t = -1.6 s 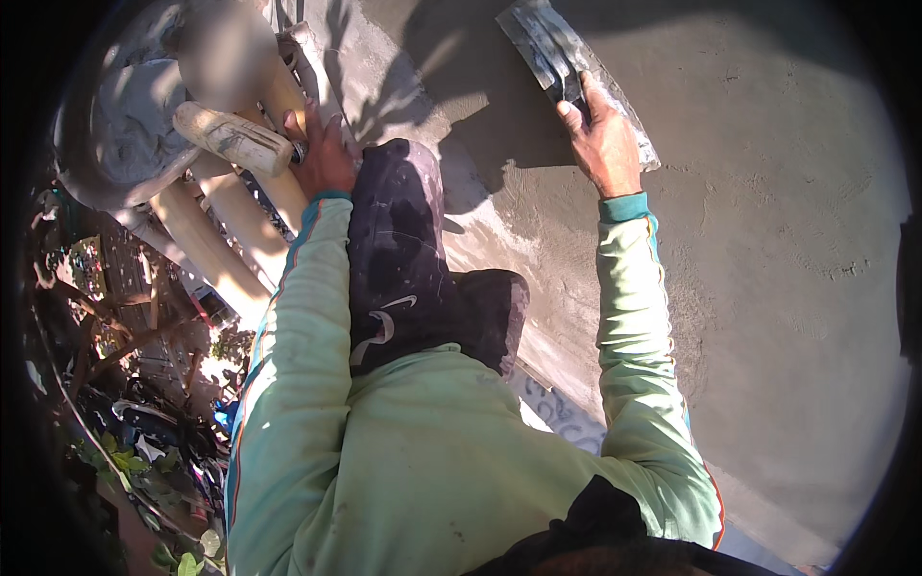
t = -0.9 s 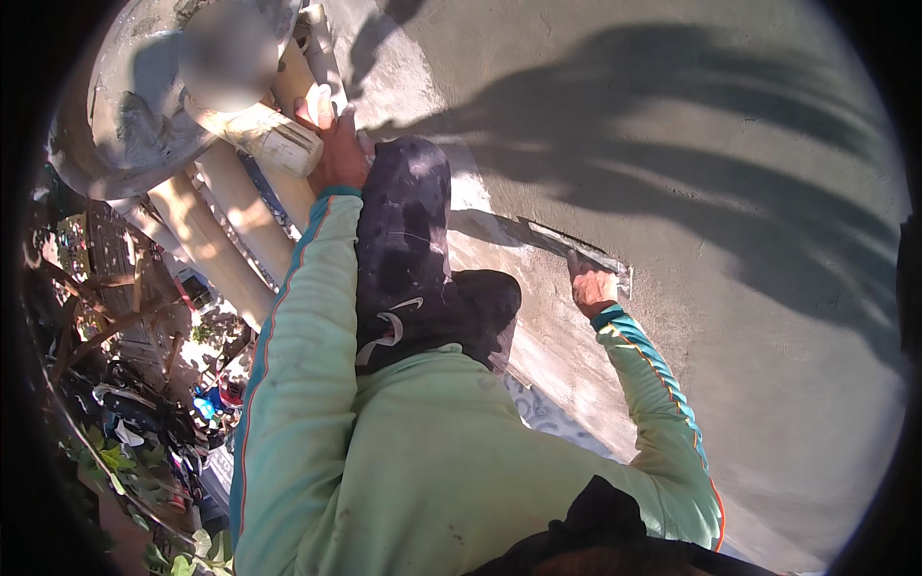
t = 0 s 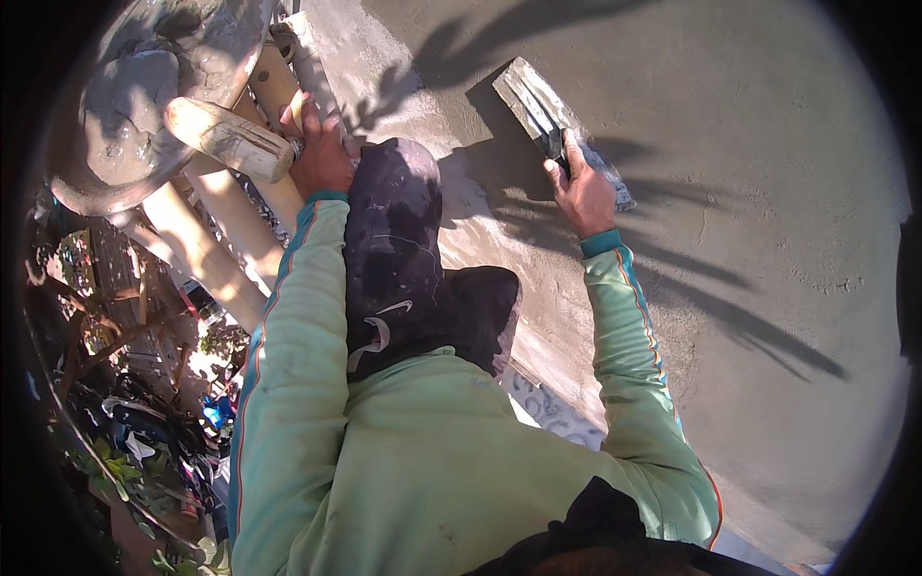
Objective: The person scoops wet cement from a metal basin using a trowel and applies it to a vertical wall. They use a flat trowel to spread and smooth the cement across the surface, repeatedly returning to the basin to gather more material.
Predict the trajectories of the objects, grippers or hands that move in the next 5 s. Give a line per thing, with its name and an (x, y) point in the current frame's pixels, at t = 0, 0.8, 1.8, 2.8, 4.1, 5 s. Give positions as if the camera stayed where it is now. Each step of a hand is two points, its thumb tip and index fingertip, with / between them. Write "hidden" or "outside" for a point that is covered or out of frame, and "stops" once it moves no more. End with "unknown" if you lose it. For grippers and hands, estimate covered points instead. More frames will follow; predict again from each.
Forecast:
flat rectangular steel trowel: (559, 132) (522, 229) (632, 86) (538, 242) (467, 136) (532, 159)
left hand: (346, 139)/(336, 113) (345, 149)/(336, 117) (350, 147)/(338, 117) (346, 144)/(339, 117) (460, 164)/(466, 142) (527, 159)/(518, 128)
right hand: (548, 164)/(567, 132) (523, 248)/(525, 235) (629, 133)/(655, 104) (532, 258)/(540, 265) (493, 309)/(504, 290) (493, 301)/(499, 290)

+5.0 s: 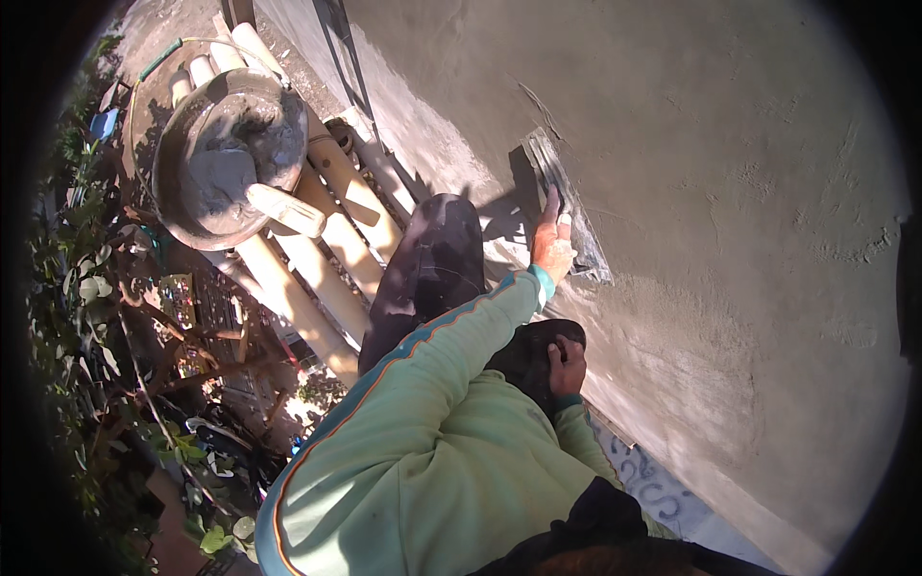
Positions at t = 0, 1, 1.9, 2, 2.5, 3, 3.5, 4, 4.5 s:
flat rectangular steel trowel: (569, 206) (568, 206) (543, 163) (540, 168) (566, 192) (567, 210) (591, 244) (539, 121) (553, 130)
left hand: (563, 207)/(552, 179) (557, 196)/(548, 170) (536, 171)/(530, 143) (531, 171)/(525, 143) (558, 202)/(548, 169) (558, 214)/(549, 186) (584, 245)/(572, 214) (531, 130)/(522, 100) (542, 137)/(532, 107)

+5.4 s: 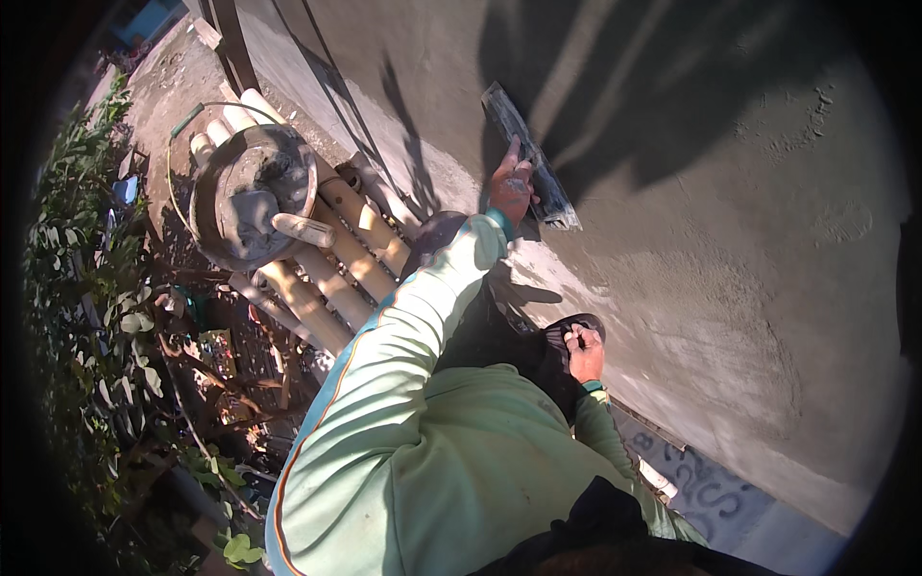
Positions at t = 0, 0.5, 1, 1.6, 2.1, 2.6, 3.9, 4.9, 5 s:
flat rectangular steel trowel: (532, 158) (519, 174) (511, 169) (560, 243) (540, 209) (592, 100) (577, 262) (579, 259) (567, 238)
left hand: (521, 158)/(510, 133) (509, 171)/(500, 148) (506, 174)/(493, 150) (559, 251)/(555, 239) (545, 226)/(545, 224) (529, 41)/(529, 49) (588, 268)/(584, 257) (586, 274)/(585, 265) (575, 253)/(574, 246)

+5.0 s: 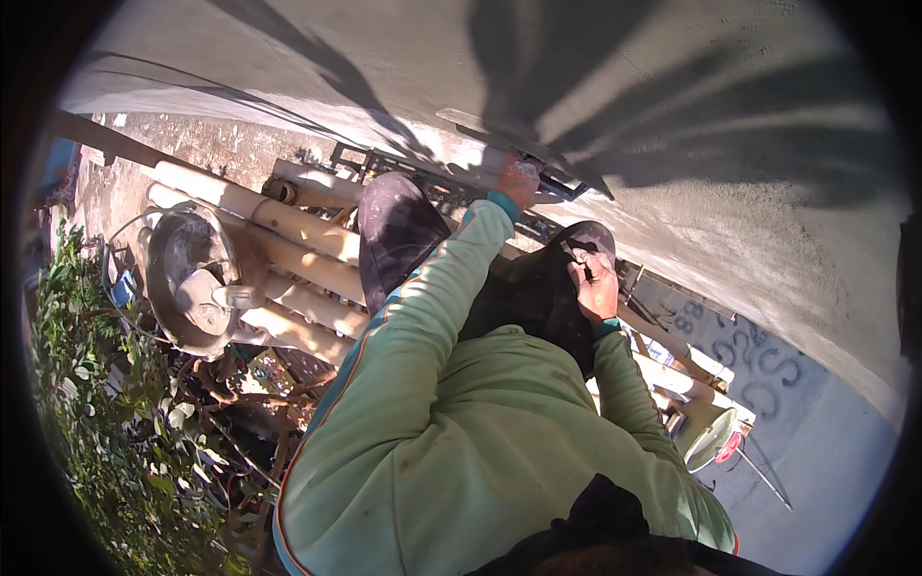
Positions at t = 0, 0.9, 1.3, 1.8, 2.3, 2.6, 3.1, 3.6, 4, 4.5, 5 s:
flat rectangular steel trowel: (527, 153) (370, 84) (543, 135) (469, 163) (426, 109) (377, 5) (430, 171) (465, 182) (346, 167) (302, 237) (318, 228)
left hand: (543, 166)/(539, 158) (369, 91)/(360, 76) (561, 157)/(545, 142) (483, 166)/(488, 162) (423, 110)/(427, 108) (280, 2)/(290, 0) (417, 176)/(425, 170) (433, 169)/(437, 168) (373, 196)/(364, 187) (327, 250)/(314, 244) (338, 261)/(326, 254)
right hand: (575, 267)/(578, 254) (571, 267)/(577, 253) (567, 271)/(573, 256) (573, 267)/(578, 252) (577, 267)/(579, 254) (570, 262)/(574, 250) (575, 275)/(582, 261) (624, 342)/(634, 333) (620, 336)/(630, 333) (610, 322)/(612, 323) (638, 367)/(656, 369)

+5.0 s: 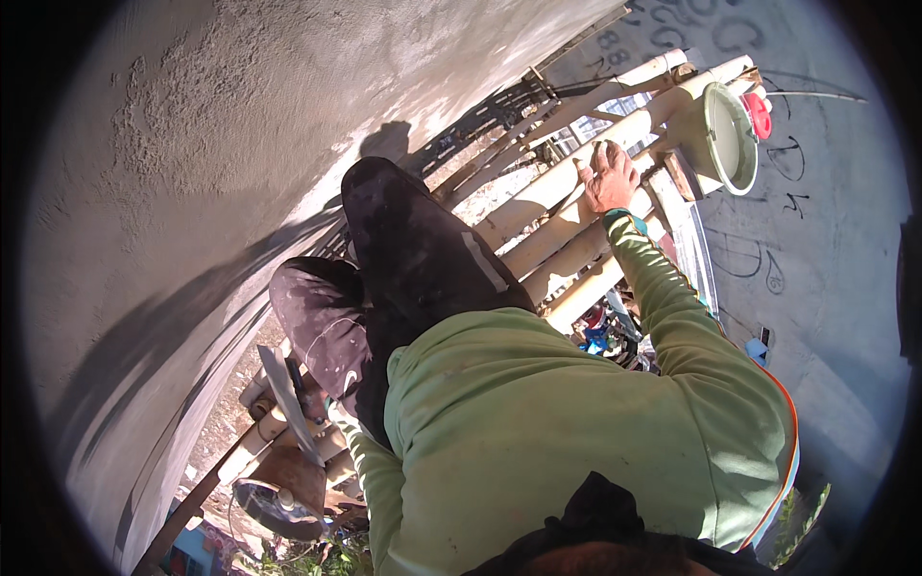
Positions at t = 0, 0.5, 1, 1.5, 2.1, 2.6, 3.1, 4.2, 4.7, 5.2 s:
flat rectangular steel trowel: (290, 403) (289, 413) (281, 400) (292, 383) (275, 375) (286, 387) (378, 419) (403, 376) (400, 389) (407, 403)
wooden-handled scooping trowel: (285, 501) (285, 501) (285, 501) (285, 501) (285, 501) (285, 501) (285, 501) (285, 501) (285, 501) (344, 474)
round cement bucket with wire handle: (282, 494) (282, 494) (282, 494) (282, 494) (282, 494) (282, 494) (282, 494) (280, 500) (293, 483) (308, 463)
left hand: (321, 400)/(313, 406) (332, 393)/(324, 397) (336, 353)/(328, 355) (351, 253)/(343, 252) (349, 246)/(343, 244) (344, 311)/(339, 308) (388, 415)/(381, 413) (405, 376)/(403, 375) (397, 370)/(391, 388) (412, 393)/(409, 390)
right hand: (579, 167)/(598, 145) (583, 130)/(580, 123) (525, 164)/(537, 133) (528, 168)/(536, 142) (534, 148)/(537, 146) (559, 149)/(560, 128) (518, 111)/(510, 96) (285, 484)/(291, 477) (308, 454)/(312, 452) (322, 431)/(325, 418)

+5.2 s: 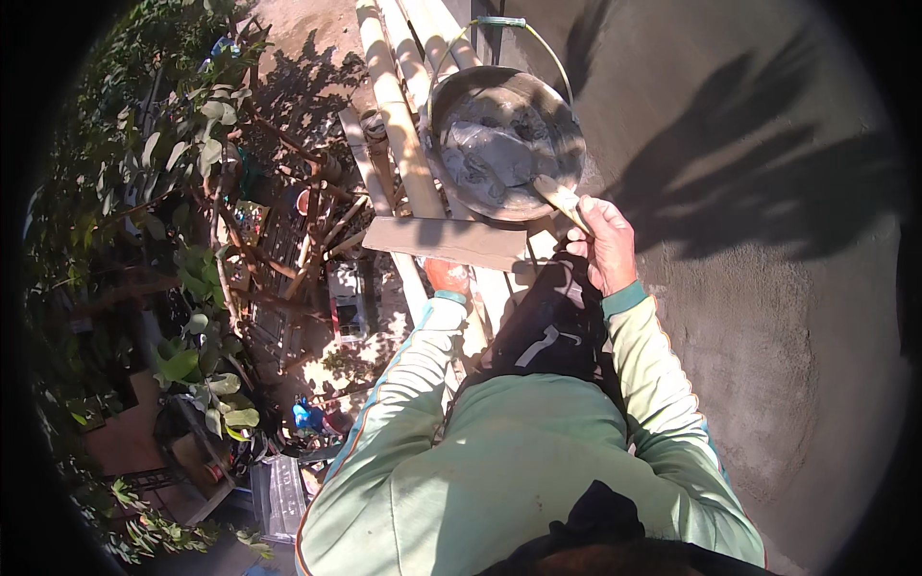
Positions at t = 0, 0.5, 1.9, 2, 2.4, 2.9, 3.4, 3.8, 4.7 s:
flat rectangular steel trowel: (445, 242) (407, 277) (511, 218) (519, 212) (577, 252) (527, 219) (500, 248) (544, 232) (746, 286)
wooden-handled scooping trowel: (536, 180) (566, 152) (562, 168) (569, 169) (628, 193) (623, 192) (585, 163) (592, 198) (548, 175)
left hand: (458, 255)/(457, 251) (420, 280)/(420, 272) (515, 234)/(523, 212) (523, 230)/(532, 208) (557, 250)/(565, 223) (514, 219)/(523, 184) (478, 232)/(505, 211) (545, 257)/(554, 228) (741, 304)/(735, 286)
right hand: (587, 199)/(577, 202) (572, 170)/(586, 157) (629, 231)/(619, 224) (633, 241)/(624, 226) (649, 299)/(669, 255) (660, 238)/(625, 240) (625, 190)/(593, 204) (602, 216)/(596, 206) (775, 409)/(805, 423)

